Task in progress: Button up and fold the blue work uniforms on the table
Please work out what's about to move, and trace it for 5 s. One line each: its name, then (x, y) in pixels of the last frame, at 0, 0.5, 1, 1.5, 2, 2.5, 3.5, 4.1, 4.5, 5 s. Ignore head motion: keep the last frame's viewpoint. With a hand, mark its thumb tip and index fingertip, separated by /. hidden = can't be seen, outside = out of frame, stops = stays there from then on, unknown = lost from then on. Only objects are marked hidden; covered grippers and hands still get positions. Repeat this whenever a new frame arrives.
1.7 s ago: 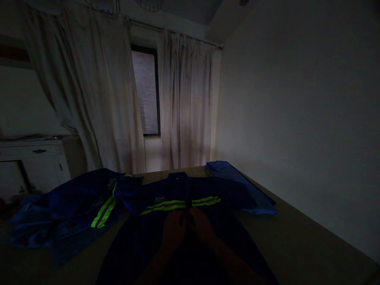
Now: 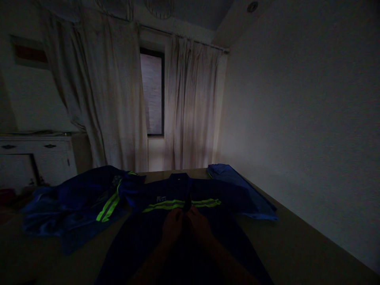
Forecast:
dark blue work shirt with reflective stripes: (186, 229) (185, 226) (185, 225) (185, 227) (185, 227) (184, 235) (182, 238) (182, 239) (182, 238) (182, 245)
left hand: (180, 213)/(183, 212) (181, 217)/(186, 208) (187, 224)/(187, 229) (185, 217)/(184, 227) (186, 220)/(189, 221) (188, 228)/(188, 232) (193, 258)/(186, 270) (194, 257)/(190, 266) (191, 252)/(188, 262) outside
right hand: (187, 218)/(183, 221) (189, 222)/(186, 218) (187, 239)/(188, 230) (188, 233)/(186, 236) (193, 227)/(193, 229) outside/(187, 277) (199, 275)/(197, 267) (198, 267)/(196, 274) (198, 270)/(193, 271) (220, 238)/(216, 237)

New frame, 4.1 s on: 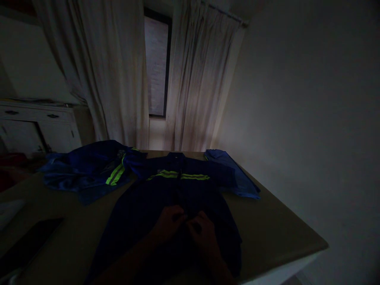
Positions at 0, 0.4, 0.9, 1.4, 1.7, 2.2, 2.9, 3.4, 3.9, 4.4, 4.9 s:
left hand: (186, 215)/(183, 221) (185, 212)/(181, 218) (179, 254)/(180, 262) (158, 255)/(163, 233) (162, 272)/(169, 262) (199, 282)/(205, 268) (163, 268)/(177, 255) (132, 255)/(136, 247) unknown
right hand: (189, 222)/(187, 226) (189, 224)/(185, 224) (209, 205)/(206, 204) (235, 196)/(226, 183) (220, 204)/(230, 184) (247, 185)/(241, 177) (201, 249)/(191, 238) (224, 222)/(222, 216) (220, 224)/(216, 221) outside/(180, 256) (173, 238)/(173, 222)

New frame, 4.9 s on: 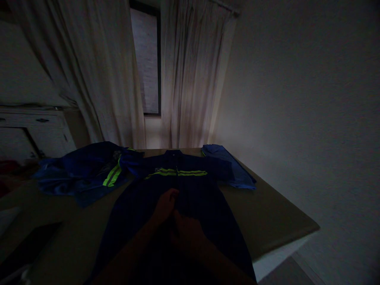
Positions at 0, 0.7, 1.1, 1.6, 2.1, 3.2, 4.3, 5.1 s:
left hand: (173, 197)/(179, 194) (180, 206)/(183, 208) (186, 211)/(183, 217) (184, 217)/(180, 218) (185, 213)/(185, 210) unknown
right hand: (173, 233)/(172, 218) (184, 227)/(182, 219) (192, 217)/(188, 215) (189, 224)/(190, 221) (199, 234)/(192, 223) (187, 234)/(188, 232) unknown

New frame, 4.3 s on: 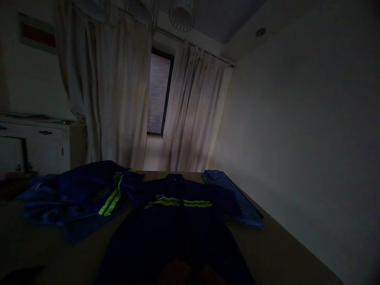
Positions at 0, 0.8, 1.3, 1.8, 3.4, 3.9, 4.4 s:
left hand: outside/(197, 281) outside outside outside outside outside outside

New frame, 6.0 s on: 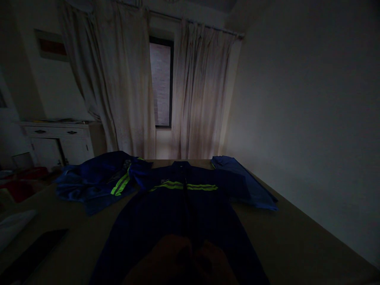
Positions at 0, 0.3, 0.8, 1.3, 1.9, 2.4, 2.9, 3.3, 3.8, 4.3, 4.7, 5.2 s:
left hand: (181, 268)/(189, 264) (185, 266)/(191, 269) (185, 268)/(185, 264) (189, 265)/(191, 262) (180, 253)/(183, 257) (186, 230)/(190, 225) (180, 224)/(183, 226) (182, 224)/(185, 224) (180, 226)/(186, 226) stops
right hand: (194, 265)/(191, 264) (194, 267)/(192, 266) (195, 268)/(192, 267) (198, 263)/(195, 261) (188, 229)/(190, 221) (193, 214)/(194, 215) (187, 217)/(189, 220) (190, 217)/(191, 218) (189, 221)/(188, 220) stops

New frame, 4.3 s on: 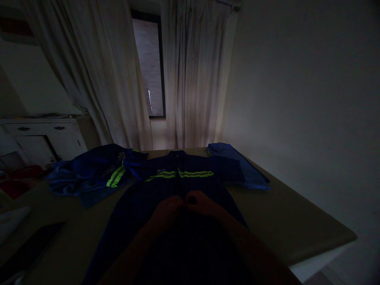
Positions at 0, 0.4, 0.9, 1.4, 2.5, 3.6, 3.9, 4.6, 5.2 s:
left hand: (177, 210)/(184, 211) (177, 210)/(183, 212) (177, 209)/(183, 211) (182, 207)/(182, 209) (181, 210)/(178, 208) (182, 204)/(182, 206) (181, 206)/(179, 208) (183, 203)/(181, 206) (177, 214)/(178, 203)
right hand: (187, 207)/(185, 205) (187, 207)/(185, 205) (187, 207)/(185, 204) (187, 207)/(185, 205) (186, 209)/(185, 206) (184, 201)/(183, 200) (183, 201)/(183, 201) (185, 199)/(182, 199) (178, 196)/(185, 197)

